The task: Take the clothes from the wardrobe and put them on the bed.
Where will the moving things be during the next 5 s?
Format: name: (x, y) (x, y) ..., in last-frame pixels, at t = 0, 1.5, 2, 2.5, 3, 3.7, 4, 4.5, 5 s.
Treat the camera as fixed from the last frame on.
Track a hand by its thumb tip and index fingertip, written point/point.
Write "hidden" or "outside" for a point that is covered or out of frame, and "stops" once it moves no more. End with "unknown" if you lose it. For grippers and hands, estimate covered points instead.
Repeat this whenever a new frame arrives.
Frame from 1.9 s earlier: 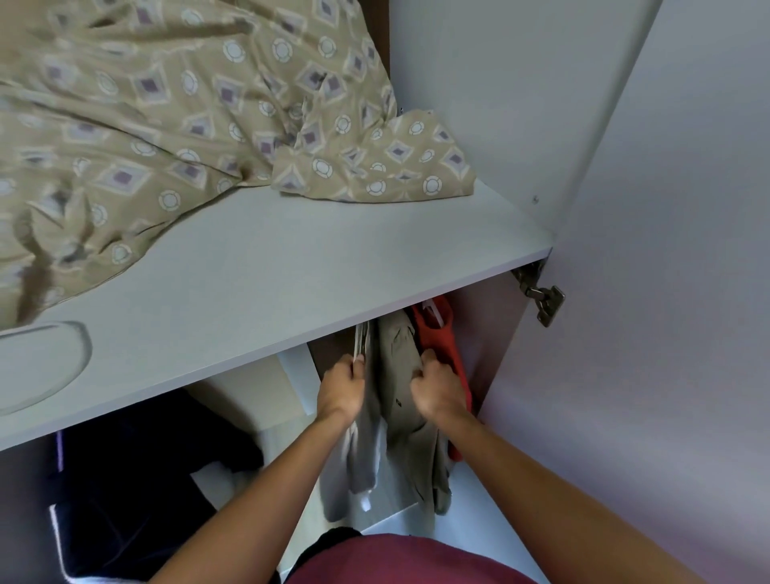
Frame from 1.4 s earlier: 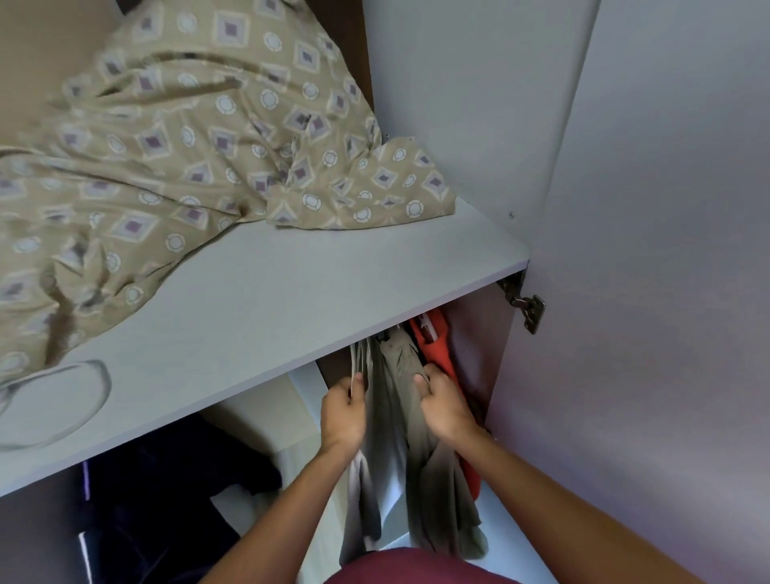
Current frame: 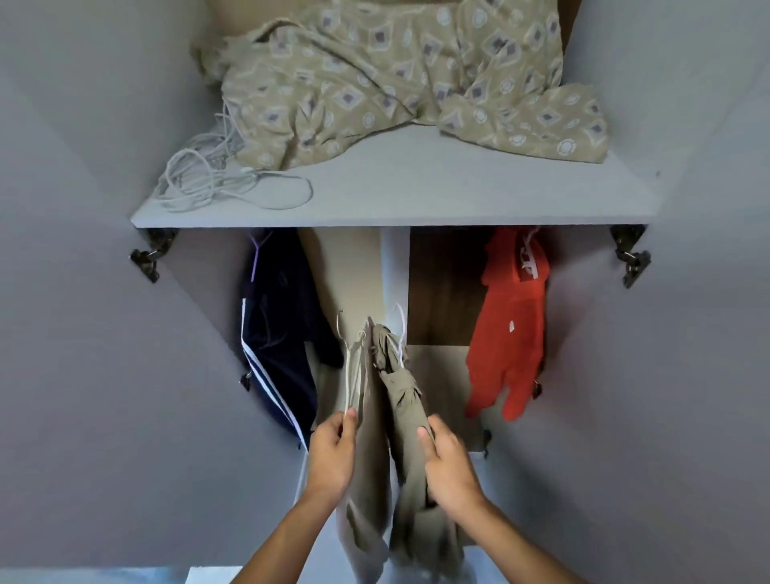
cream garment on hanger: (365, 464) outside outside outside outside outside hidden outside outside
khaki trousers on hanger: (415, 470) outside outside hidden hidden hidden hidden hidden hidden
left hand: (351, 409)/(344, 439) outside unknown
right hand: (421, 429)/(417, 435) outside outside unknown

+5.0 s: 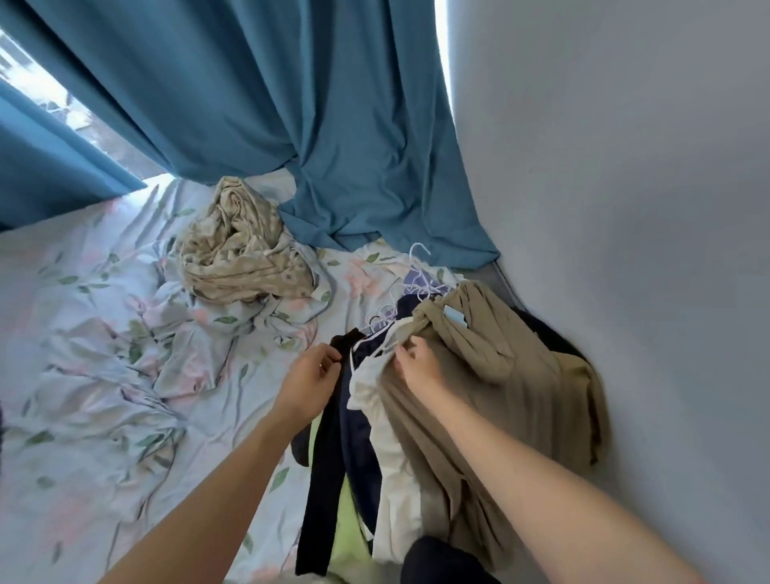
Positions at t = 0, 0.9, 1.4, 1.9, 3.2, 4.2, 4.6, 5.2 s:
khaki trousers on hanger: (487, 403) (335, 545) stops
left hand: (334, 366)/(339, 363) outside unknown
right hand: (400, 348)/(406, 345) outside outside unknown

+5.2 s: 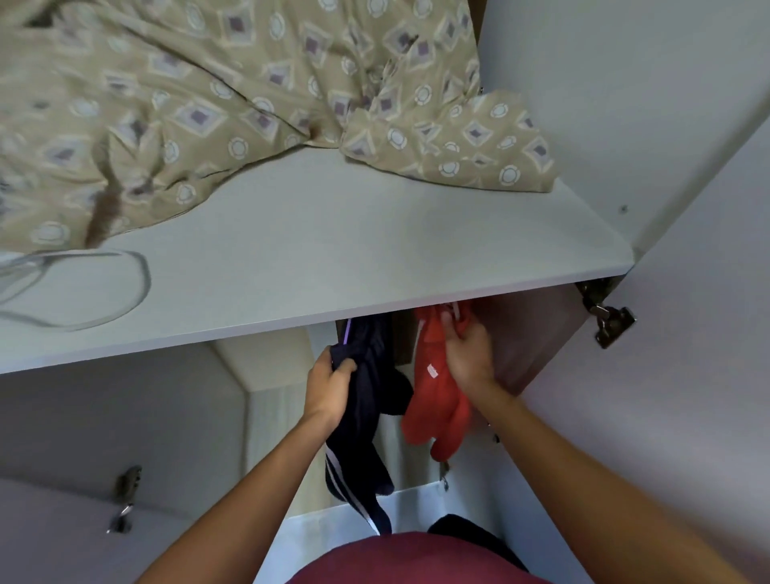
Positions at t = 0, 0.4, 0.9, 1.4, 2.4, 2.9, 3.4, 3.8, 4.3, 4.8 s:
navy striped track pants on purple hanger: (361, 415) (340, 441) (265, 531) outside hidden hidden hidden hidden hidden hidden
red polo shirt on hanger: (438, 385) (409, 395) (368, 506) outside hidden hidden hidden hidden hidden hidden
left hand: (350, 364)/(355, 360) (335, 368)/(327, 402) (255, 525)/(226, 580) outside unknown
right hand: (446, 312)/(444, 322) (417, 337)/(416, 366) (352, 479)/(354, 480) outside unknown

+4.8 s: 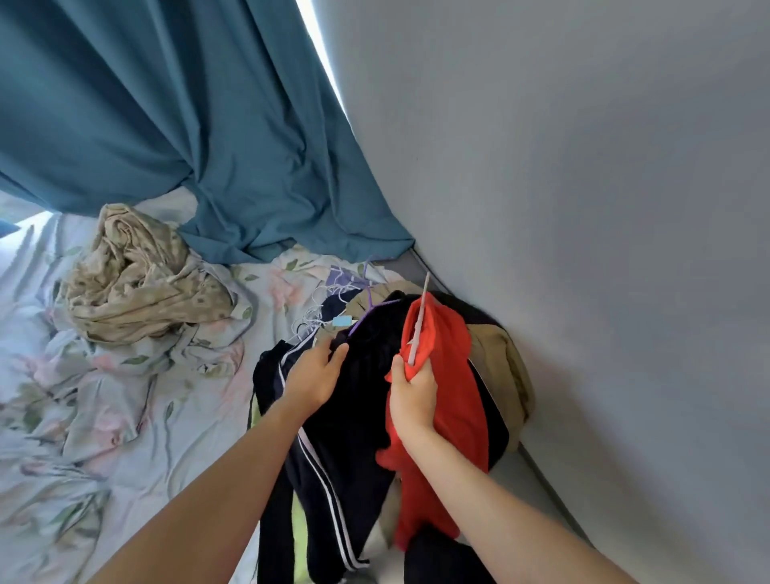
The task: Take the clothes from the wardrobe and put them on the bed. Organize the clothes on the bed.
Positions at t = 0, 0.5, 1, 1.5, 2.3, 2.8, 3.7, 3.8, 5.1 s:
navy striped track pants on purple hanger: (349, 440) (345, 481) stops
red polo shirt on hanger: (443, 409) (399, 410) (407, 411) (404, 415) outside outside outside outside (155, 578)
left hand: (344, 345)/(342, 350) (309, 391)/(305, 388) (324, 405)/(315, 408) (303, 408)/(300, 421) outside outside outside outside outside
right hand: (399, 356)/(402, 356) (383, 347)/(382, 342) (392, 324)/(390, 306) (402, 335)/(408, 330) outside outside outside outside (71, 507)/(100, 501)

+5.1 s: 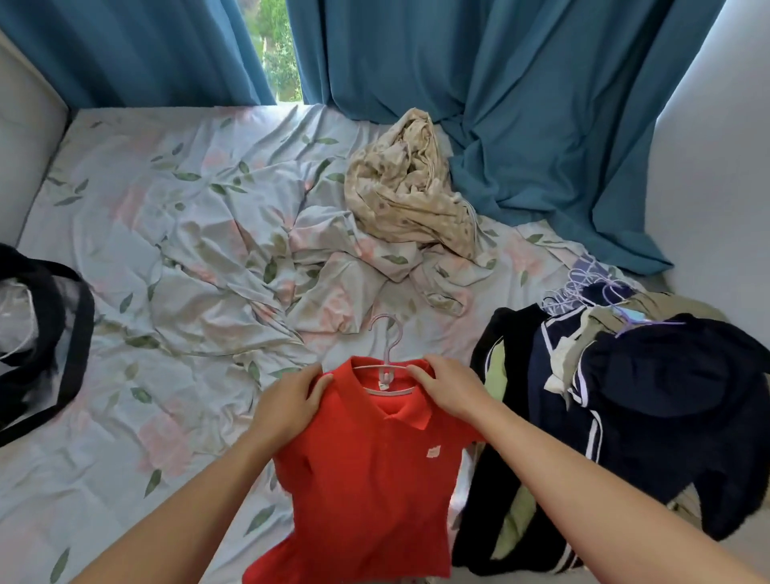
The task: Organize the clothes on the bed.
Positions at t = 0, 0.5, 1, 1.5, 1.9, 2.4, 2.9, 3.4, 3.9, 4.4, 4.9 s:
navy striped track pants on purple hanger: (668, 409) (668, 409) (668, 409) (634, 414) (656, 420) outside outside hidden hidden outside outside
red polo shirt on hanger: (371, 476) (366, 441) stops
left hand: (328, 374)/(313, 390) (382, 372)/(372, 363) (574, 370)/(556, 351) (622, 352)/(596, 340) (644, 357)/(635, 350) outside unknown
right hand: (408, 365)/(418, 374) (443, 370)/(447, 357) (648, 387)/(647, 371) (695, 346)/(691, 322) (703, 340)/(714, 332) outside unknown

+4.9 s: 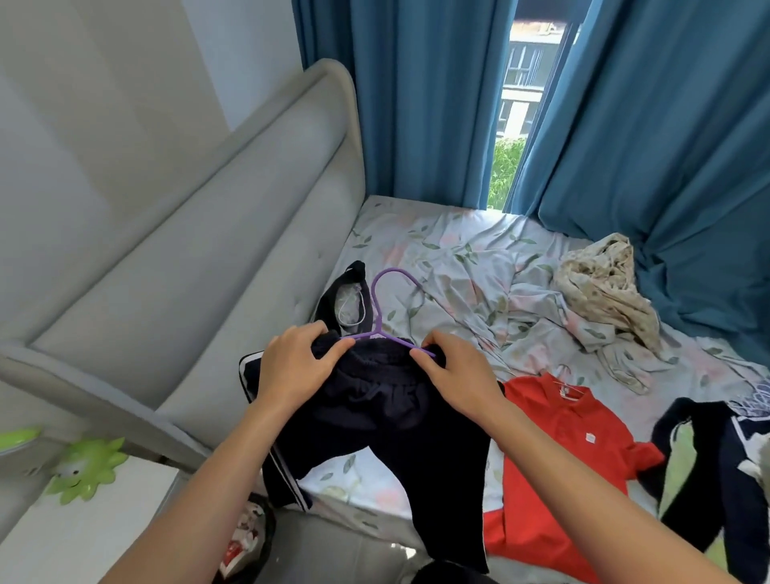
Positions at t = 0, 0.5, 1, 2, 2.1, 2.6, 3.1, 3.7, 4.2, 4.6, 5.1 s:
navy striped track pants on purple hanger: (383, 415) (398, 372) (404, 374) (422, 392) stops
left hand: (350, 339)/(315, 355) (385, 303)/(361, 316) (396, 314)/(383, 315) (427, 330)/(431, 314) (437, 342)/(443, 325) (644, 507)/(648, 467) outside outside outside outside outside
right hand: (415, 349)/(429, 358) (425, 323)/(435, 322) (435, 328)/(435, 320) (476, 369)/(494, 356) (491, 385)/(512, 372) outside outside outside outside outside outside

